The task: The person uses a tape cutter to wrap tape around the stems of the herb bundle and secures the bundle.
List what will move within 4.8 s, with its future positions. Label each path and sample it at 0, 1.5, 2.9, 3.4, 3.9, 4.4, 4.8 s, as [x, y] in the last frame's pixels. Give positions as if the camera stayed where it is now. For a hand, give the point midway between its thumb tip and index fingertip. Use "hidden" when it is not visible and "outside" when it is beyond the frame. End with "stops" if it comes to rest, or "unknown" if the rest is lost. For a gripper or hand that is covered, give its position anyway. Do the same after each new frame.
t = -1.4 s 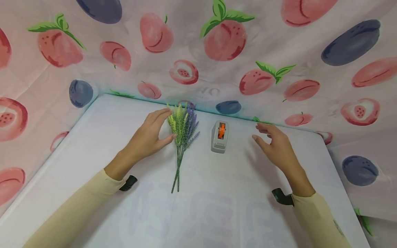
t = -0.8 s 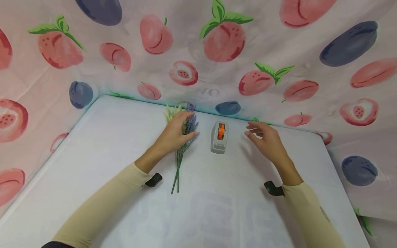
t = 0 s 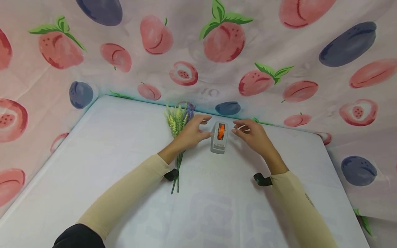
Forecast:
left hand: [213, 125] [224, 130] stops
right hand: [233, 127] [224, 127] [223, 128] [224, 130] [225, 133] [225, 130] [226, 126]

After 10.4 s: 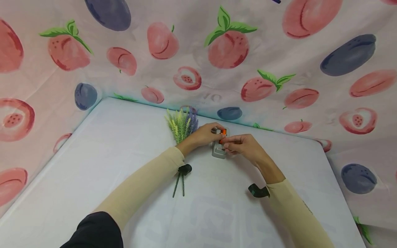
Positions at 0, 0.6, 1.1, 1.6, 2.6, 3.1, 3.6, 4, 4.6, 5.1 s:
clear tape strip: hidden [223, 142] [223, 144] [224, 147] [223, 152] [222, 154] [221, 157] [220, 159] [220, 162] [219, 163]
left hand: [226, 133] [226, 133] [226, 133] [226, 133] [226, 133] [225, 133] [226, 133] [226, 134] [225, 133] [210, 133]
right hand: [225, 144] [225, 146] [226, 149] [225, 151] [224, 162] [223, 166] [222, 170] [222, 174] [220, 178] [219, 178]

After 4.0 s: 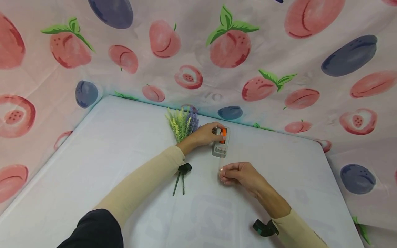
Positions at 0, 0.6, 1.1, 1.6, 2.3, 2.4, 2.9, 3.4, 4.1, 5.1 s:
green and purple herb bundle: [182, 138] [182, 138] [182, 138] [182, 138] [182, 138] [186, 143] [186, 142] [188, 143] [188, 143] [204, 141]
left hand: [226, 133] [226, 132] [211, 132] [192, 142] [188, 158] [189, 159] [189, 161] [184, 159] [181, 152] [190, 167]

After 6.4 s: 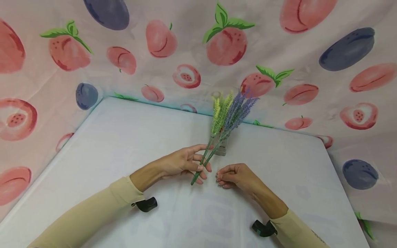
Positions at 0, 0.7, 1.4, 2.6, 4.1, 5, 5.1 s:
green and purple herb bundle: [221, 134] [241, 140] [248, 146] [246, 153] [244, 155] stops
left hand: [210, 157] [213, 161] [214, 151] stops

